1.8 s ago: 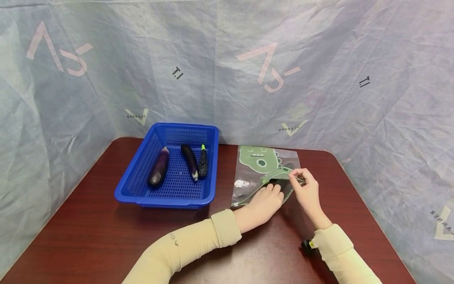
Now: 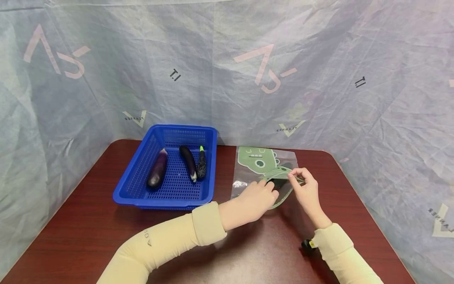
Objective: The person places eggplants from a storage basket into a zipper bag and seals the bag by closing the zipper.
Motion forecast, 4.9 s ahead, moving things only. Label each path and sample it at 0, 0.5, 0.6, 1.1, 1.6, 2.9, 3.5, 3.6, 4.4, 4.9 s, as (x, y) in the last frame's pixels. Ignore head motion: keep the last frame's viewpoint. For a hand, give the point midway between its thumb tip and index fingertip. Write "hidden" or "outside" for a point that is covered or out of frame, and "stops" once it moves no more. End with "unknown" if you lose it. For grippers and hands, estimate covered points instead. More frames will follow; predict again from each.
left hand: (270, 199) (256, 182) (253, 179) (233, 164) (218, 147) (191, 146) (189, 152) stops

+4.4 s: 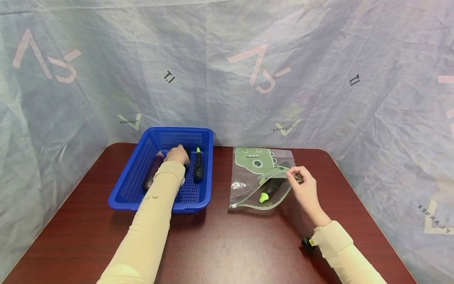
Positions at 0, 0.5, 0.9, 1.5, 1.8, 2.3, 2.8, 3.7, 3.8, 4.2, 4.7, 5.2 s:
slim purple eggplant with pale stem: (183, 165) (182, 164) (182, 163) (179, 165) (178, 165) (177, 160) (179, 156) (185, 149) (185, 150) (190, 151) (192, 156) (199, 164)
left hand: (184, 153) (183, 154) (182, 155) (180, 166) (180, 165) (181, 157) (183, 152) (188, 142) (190, 143) (196, 145) (200, 150) (208, 155)

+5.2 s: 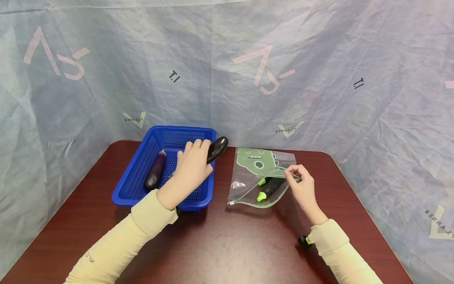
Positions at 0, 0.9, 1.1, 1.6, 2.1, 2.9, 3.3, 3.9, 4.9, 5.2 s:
slim purple eggplant with pale stem: (206, 159) (222, 177) (226, 181) (237, 190) (246, 194) (254, 200) (255, 202) (251, 203) (249, 208) (249, 207)
left hand: (211, 154) (229, 174) (234, 180) (245, 183) (255, 191) (266, 199) (266, 202) (262, 207) (240, 216) (243, 215)

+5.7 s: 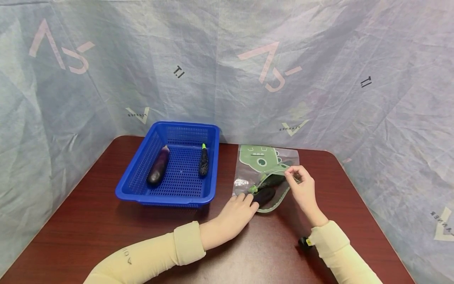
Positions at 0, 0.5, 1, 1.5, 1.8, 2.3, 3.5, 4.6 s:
slim purple eggplant with pale stem: (255, 203) (261, 197) (265, 193) (269, 189) (270, 188) stops
left hand: (252, 210) (259, 207) (265, 202) (271, 199) (274, 198) (276, 195) (276, 199) (270, 189)

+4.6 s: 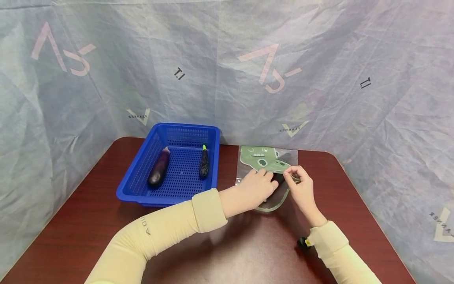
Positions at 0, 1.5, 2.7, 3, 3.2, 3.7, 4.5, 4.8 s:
left hand: (270, 189) (236, 152) (211, 143) (209, 147) (207, 151) (205, 160) stops

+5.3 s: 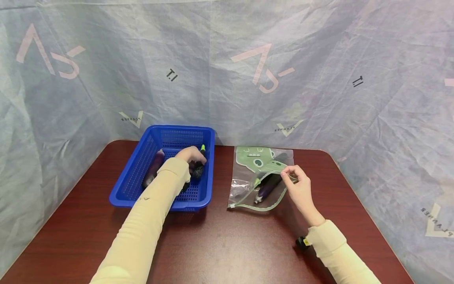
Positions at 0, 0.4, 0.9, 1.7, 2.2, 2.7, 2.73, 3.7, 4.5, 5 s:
mottled dark eggplant with bright green stem: (200, 162) (197, 161) (193, 159) (192, 158) (192, 157) (194, 159) (194, 159) (209, 167) (235, 177) (245, 185)
left hand: (204, 162) (201, 160) (196, 156) (196, 154) (197, 152) (199, 155) (200, 155) (214, 164) (236, 180) (244, 188)

